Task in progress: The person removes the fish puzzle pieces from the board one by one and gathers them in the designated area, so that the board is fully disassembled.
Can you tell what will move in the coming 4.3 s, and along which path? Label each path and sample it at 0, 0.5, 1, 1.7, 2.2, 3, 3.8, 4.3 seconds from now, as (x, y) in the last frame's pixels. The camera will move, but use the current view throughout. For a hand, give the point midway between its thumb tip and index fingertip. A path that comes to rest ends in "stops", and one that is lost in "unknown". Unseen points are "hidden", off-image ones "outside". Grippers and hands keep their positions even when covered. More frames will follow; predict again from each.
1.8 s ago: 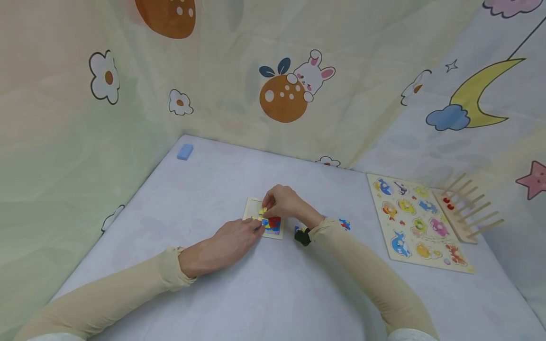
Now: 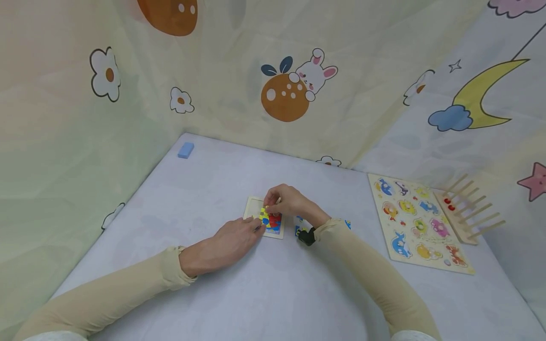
yellow fish-body puzzle piece: (264, 215) (265, 214) (267, 214) (315, 226) (322, 233) stops
right hand: (267, 211) (267, 209) (271, 209) (318, 221) (325, 228) (325, 232) (324, 232) (311, 225)

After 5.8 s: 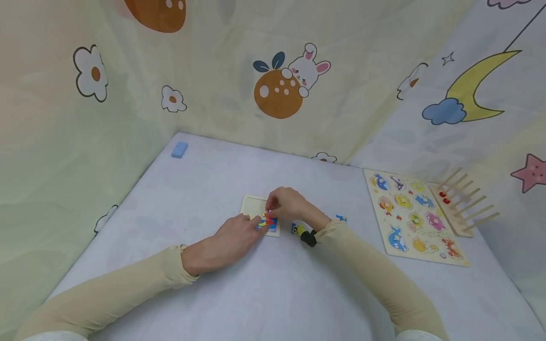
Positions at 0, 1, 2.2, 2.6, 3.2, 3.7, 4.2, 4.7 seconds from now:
red and blue fish-tail puzzle piece: (270, 218) (270, 217) (333, 228) (341, 236) stops
right hand: (269, 215) (269, 214) (333, 225) (340, 233) (339, 234) (347, 239) (347, 238) (339, 235)

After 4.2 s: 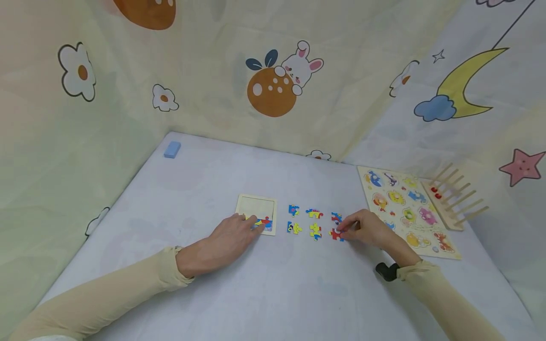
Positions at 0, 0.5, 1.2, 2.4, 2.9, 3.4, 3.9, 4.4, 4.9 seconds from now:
left hand: (254, 234) (253, 235) (252, 237) (250, 242) (254, 245) stops
right hand: (342, 235) (334, 233) (278, 220) (250, 214) (247, 217) (245, 220) (245, 219) (244, 217) (251, 211)

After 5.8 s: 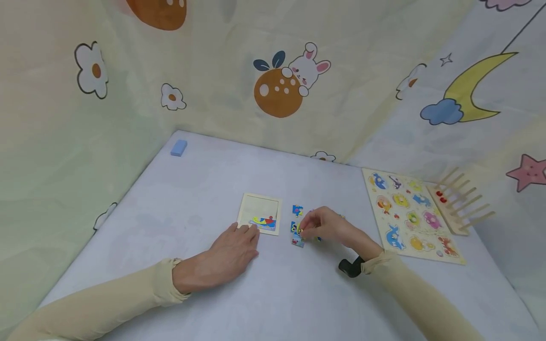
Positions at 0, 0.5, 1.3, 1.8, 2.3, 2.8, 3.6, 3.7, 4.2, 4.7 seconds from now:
light blue corner puzzle piece: (298, 239) (295, 247) stops
left hand: (255, 247) (255, 246) (255, 246) (255, 247) (255, 246) (266, 244) stops
right hand: (303, 235) (298, 244) (298, 246) (297, 245) (280, 228) (263, 215) (260, 222) stops

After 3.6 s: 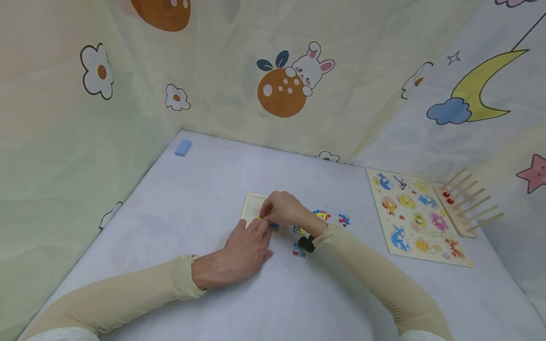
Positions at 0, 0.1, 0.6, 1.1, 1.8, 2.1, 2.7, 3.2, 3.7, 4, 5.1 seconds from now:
yellow and blue striped edge puzzle piece: (261, 221) (261, 221) (260, 222) (262, 221) (280, 216) (302, 220) (326, 250) (325, 251) (327, 253) (326, 253) (331, 256)
right hand: (263, 222) (263, 223) (261, 222) (261, 219) (282, 212) (301, 218) (326, 243) (323, 249) (324, 251) (324, 252) (276, 220)

